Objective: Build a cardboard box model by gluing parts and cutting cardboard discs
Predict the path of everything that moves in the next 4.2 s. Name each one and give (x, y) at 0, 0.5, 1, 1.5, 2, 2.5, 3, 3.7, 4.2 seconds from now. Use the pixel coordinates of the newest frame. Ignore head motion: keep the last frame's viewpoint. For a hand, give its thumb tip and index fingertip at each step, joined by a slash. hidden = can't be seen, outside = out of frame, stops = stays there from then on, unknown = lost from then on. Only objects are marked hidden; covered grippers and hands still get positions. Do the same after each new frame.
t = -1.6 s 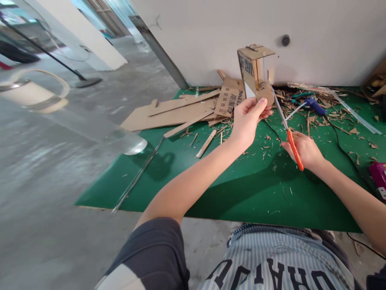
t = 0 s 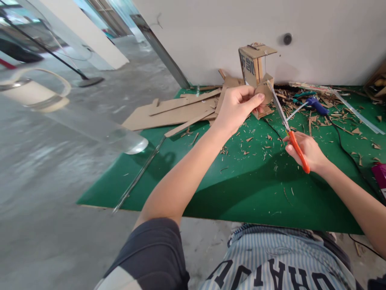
round cardboard disc: (264, 93) (264, 95) (266, 97) (268, 97) (267, 98) (267, 96) (270, 104) stops
left hand: (269, 92)/(258, 106) (271, 93)/(259, 107) (274, 97)/(261, 109) (274, 94)/(262, 108) (274, 94)/(263, 108) (273, 97)/(263, 104) (275, 105)/(262, 115) (273, 110)/(262, 117) (269, 108)/(258, 116)
right hand: (285, 144)/(293, 151) (285, 144)/(294, 151) (285, 142)/(299, 150) (283, 142)/(298, 150) (285, 141)/(299, 150) (286, 143)/(293, 142) (289, 142)/(294, 143) (289, 142)/(300, 145) (289, 142)/(304, 146)

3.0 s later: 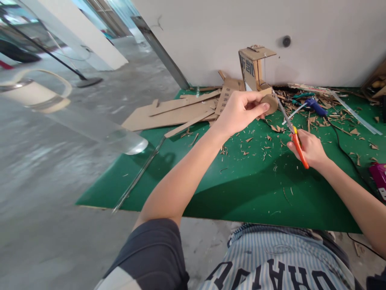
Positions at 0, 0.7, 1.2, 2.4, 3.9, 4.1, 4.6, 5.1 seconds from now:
scissors with orange and yellow handles: (293, 132) (294, 132) (293, 133) (291, 134) (310, 119) (307, 121) (313, 119) (300, 130)
round cardboard disc: (269, 105) (271, 108) (269, 107) (265, 112) (283, 132) (284, 133) (286, 128) (270, 110)
left hand: (274, 106)/(262, 115) (272, 111)/(261, 118) (268, 109)/(258, 117) (263, 115)/(262, 119) (283, 135)/(281, 138) (286, 137)/(284, 141) (288, 132)/(285, 134) (270, 114)/(269, 118)
right hand: (288, 142)/(293, 144) (288, 142)/(299, 145) (288, 142)/(303, 146) (284, 145)/(296, 143) (286, 135)/(288, 138) (284, 136)/(288, 140) (291, 131)/(290, 137) (292, 139)/(302, 143)

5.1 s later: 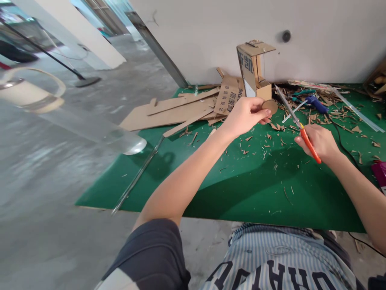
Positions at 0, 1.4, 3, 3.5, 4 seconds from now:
scissors with orange and yellow handles: (301, 128) (295, 131) (320, 116) (310, 118) (305, 122)
round cardboard disc: (270, 107) (267, 114) (259, 135) stops
left hand: (270, 112)/(269, 116) (267, 120)/(267, 121) (227, 112)/(226, 111) unknown
right hand: (293, 137)/(303, 141) (289, 138)/(303, 140) (308, 121)/(308, 136) (299, 124)/(307, 136) (294, 130)/(310, 140)

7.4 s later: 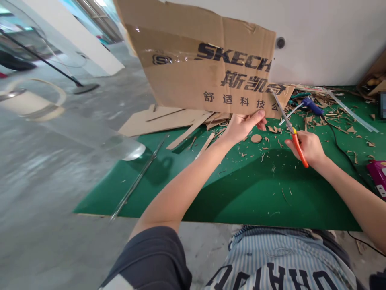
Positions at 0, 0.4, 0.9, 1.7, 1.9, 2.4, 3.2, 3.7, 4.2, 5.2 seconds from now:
scissors with orange and yellow handles: (293, 132) (294, 133) (294, 134) (287, 137) (288, 136) (286, 140) (282, 146) (277, 152) (284, 136) (288, 132)
Skechers-printed cardboard sheet: (208, 63) (217, 69) (232, 73) (200, 125) stops
small cardboard piece with black print: hidden hidden (291, 102) (275, 107) (270, 108) (261, 111) (258, 117) (252, 122) (244, 92) (265, 101)
left hand: (266, 112)/(265, 123) (269, 115)/(268, 127) (269, 114)/(272, 129) (216, 84)/(234, 101) (266, 114)/(272, 107) (270, 119)/(268, 116) (261, 119)/(270, 114) (258, 120)/(262, 122) (239, 86)/(241, 94) (267, 101)/(259, 107)
right hand: (286, 141)/(299, 145) (287, 142)/(296, 147) (287, 140)/(300, 147) (280, 147)/(296, 148) (281, 146)/(297, 149) (291, 149)/(291, 164) (292, 153)/(292, 174) (289, 164)/(288, 178) (277, 148)/(286, 153) (283, 140)/(291, 147)

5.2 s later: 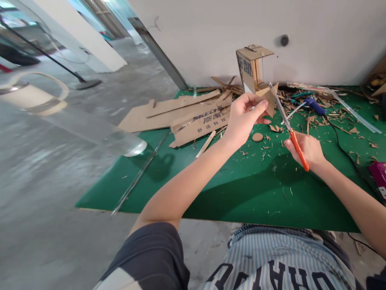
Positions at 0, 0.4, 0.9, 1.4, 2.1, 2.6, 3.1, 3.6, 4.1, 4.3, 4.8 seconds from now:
scissors with orange and yellow handles: (290, 131) (291, 131) (313, 122) (314, 121) (316, 120) (307, 125) (292, 131) stops
small cardboard piece with black print: (268, 99) (268, 100) (283, 130) (285, 128) (284, 130) (271, 113) (261, 93) (262, 98) (260, 96) stops
left hand: (270, 99)/(262, 105) (271, 103)/(268, 103) (279, 134)/(283, 135) (281, 133)/(285, 132) (254, 119)/(264, 106) (276, 115)/(270, 117) (262, 97)/(255, 100) (268, 100)/(264, 104) (263, 97)/(258, 100) (263, 94)/(256, 103) (270, 96)/(262, 102)
right hand: (285, 140)/(292, 147) (282, 139)/(294, 147) (288, 131)/(290, 137) (285, 134)/(290, 134) (288, 135)/(293, 134) (290, 130)/(295, 144) (284, 141)/(296, 146) (285, 142)/(296, 147) (287, 141)/(298, 147) (284, 143)/(297, 147) (282, 143)/(290, 148)

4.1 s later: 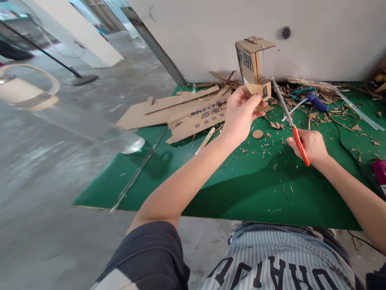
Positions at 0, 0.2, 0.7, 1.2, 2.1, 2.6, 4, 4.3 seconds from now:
small cardboard piece with black print: (261, 91) (262, 90) (262, 90) (266, 94) (261, 95) (264, 103) (264, 102) (257, 98)
left hand: (264, 93)/(258, 95) (264, 89)/(257, 99) (272, 91)/(263, 97) (275, 97)/(268, 105) (269, 97)/(263, 100) (272, 109)/(268, 115) (273, 110)/(267, 115) (268, 103)/(264, 95)
right hand: (287, 138)/(299, 145) (284, 140)/(298, 145) (283, 140)/(291, 145) (284, 139)/(295, 145) (287, 137)/(291, 141) (284, 140)/(289, 139) (284, 138)/(302, 143) (287, 134)/(299, 143)

